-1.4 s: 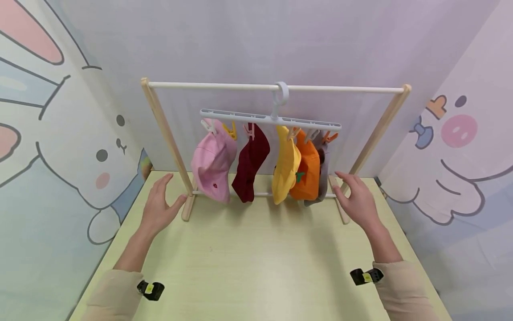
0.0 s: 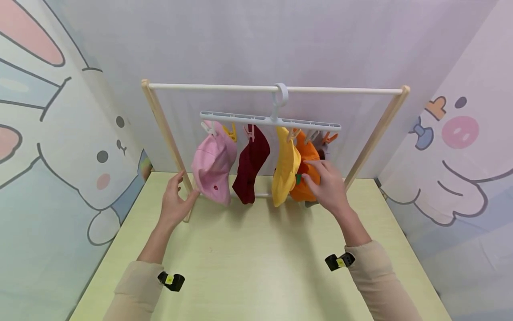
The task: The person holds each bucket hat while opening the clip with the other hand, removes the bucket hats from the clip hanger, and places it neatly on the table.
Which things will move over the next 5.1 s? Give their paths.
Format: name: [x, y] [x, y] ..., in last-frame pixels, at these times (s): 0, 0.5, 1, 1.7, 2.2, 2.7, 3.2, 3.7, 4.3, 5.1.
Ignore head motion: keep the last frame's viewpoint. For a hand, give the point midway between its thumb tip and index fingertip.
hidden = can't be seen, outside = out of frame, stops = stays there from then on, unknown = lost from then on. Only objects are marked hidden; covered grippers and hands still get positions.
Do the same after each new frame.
pink bucket hat: [214, 165] [214, 165] [214, 165] [214, 165] [216, 165] [217, 165] [217, 168] [217, 173] [217, 178] [221, 190]
left hand: [189, 182] [192, 175] [193, 169] [199, 162] [203, 155] [204, 157] [207, 163] [208, 170] [209, 179] [216, 188]
right hand: [306, 170] [295, 168] [284, 165] [269, 162] [259, 161] [250, 160] [246, 163] [239, 160] [230, 160] [221, 158]

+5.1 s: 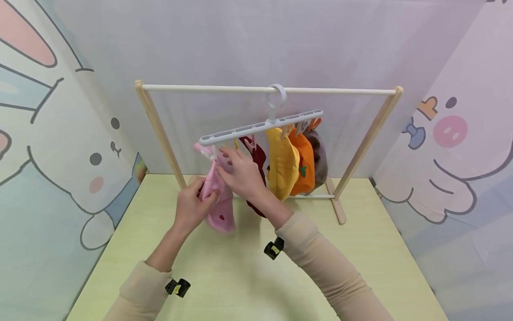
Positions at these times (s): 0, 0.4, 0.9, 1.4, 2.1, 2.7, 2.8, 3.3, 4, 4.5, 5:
pink bucket hat: [217, 191] [221, 196] [226, 199] [226, 201] [224, 202] [219, 202] [219, 203] [216, 209] [204, 212] [191, 214] [175, 217]
left hand: [212, 189] [216, 194] [221, 198] [220, 201] [218, 201] [214, 203] [213, 204] [208, 206] [192, 211] [181, 212] [164, 213]

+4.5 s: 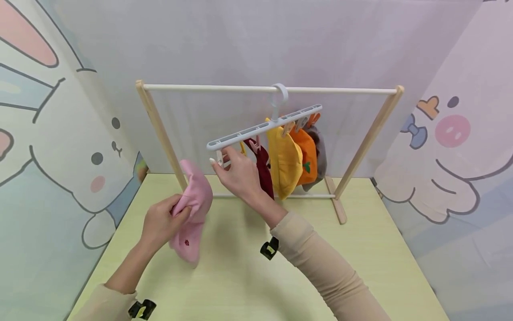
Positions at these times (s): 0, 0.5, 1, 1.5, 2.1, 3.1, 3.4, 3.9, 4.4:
pink bucket hat: [193, 212] [177, 215] [158, 220] [148, 225] [136, 227] [147, 228] [151, 229] [140, 230] [129, 235]
left hand: [183, 210] [165, 211] [148, 213] [139, 209] [127, 209] [148, 211] [152, 214] [152, 217] [151, 219]

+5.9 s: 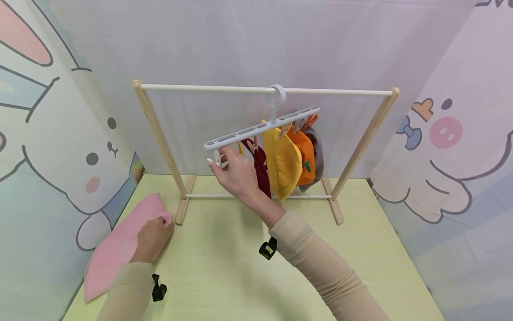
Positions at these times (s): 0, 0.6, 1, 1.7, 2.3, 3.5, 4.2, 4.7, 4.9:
left hand: [164, 227] [163, 229] [163, 229] [166, 226] [176, 216] [192, 203] [212, 199] [222, 195] [226, 194]
right hand: [211, 158] [211, 158] [209, 156] [209, 155] [209, 152] [230, 151] [242, 149] [249, 146] [250, 146]

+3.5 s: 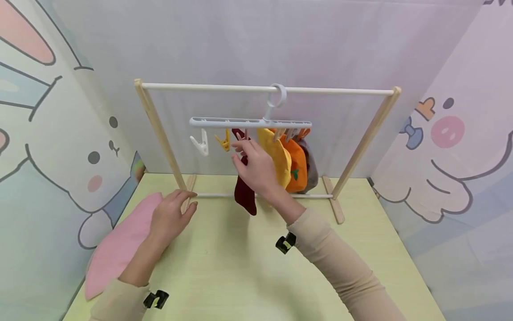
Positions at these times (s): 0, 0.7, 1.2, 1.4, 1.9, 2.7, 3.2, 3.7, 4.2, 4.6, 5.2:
dark red bucket hat: [244, 185] [244, 185] [244, 185] [244, 185] [244, 185] [248, 175] [249, 174] [248, 174] [246, 176] [245, 179] [249, 181]
left hand: [193, 202] [212, 198] [222, 194] [226, 193] [237, 185] [248, 175] [248, 171] [245, 175] [245, 181] [245, 186] [249, 189]
right hand: [230, 150] [242, 148] [250, 146] [250, 145] [249, 145] [249, 143] [252, 141] [248, 141] [244, 141] stops

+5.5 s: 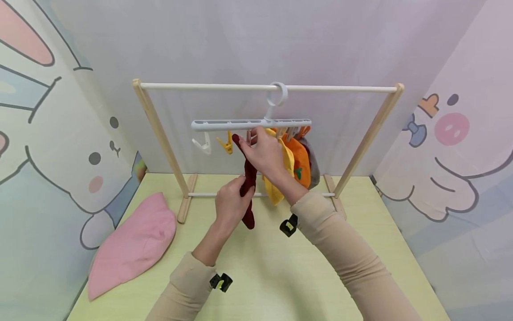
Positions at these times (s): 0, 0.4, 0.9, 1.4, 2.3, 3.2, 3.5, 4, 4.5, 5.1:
dark red bucket hat: [249, 181] [248, 182] [247, 182] [244, 182] [238, 188] [224, 193] [218, 196] [207, 201] [197, 212] [193, 222]
left hand: [249, 189] [248, 187] [245, 185] [243, 184] [232, 187] [218, 192] [211, 194] [200, 199] [194, 198] [193, 205]

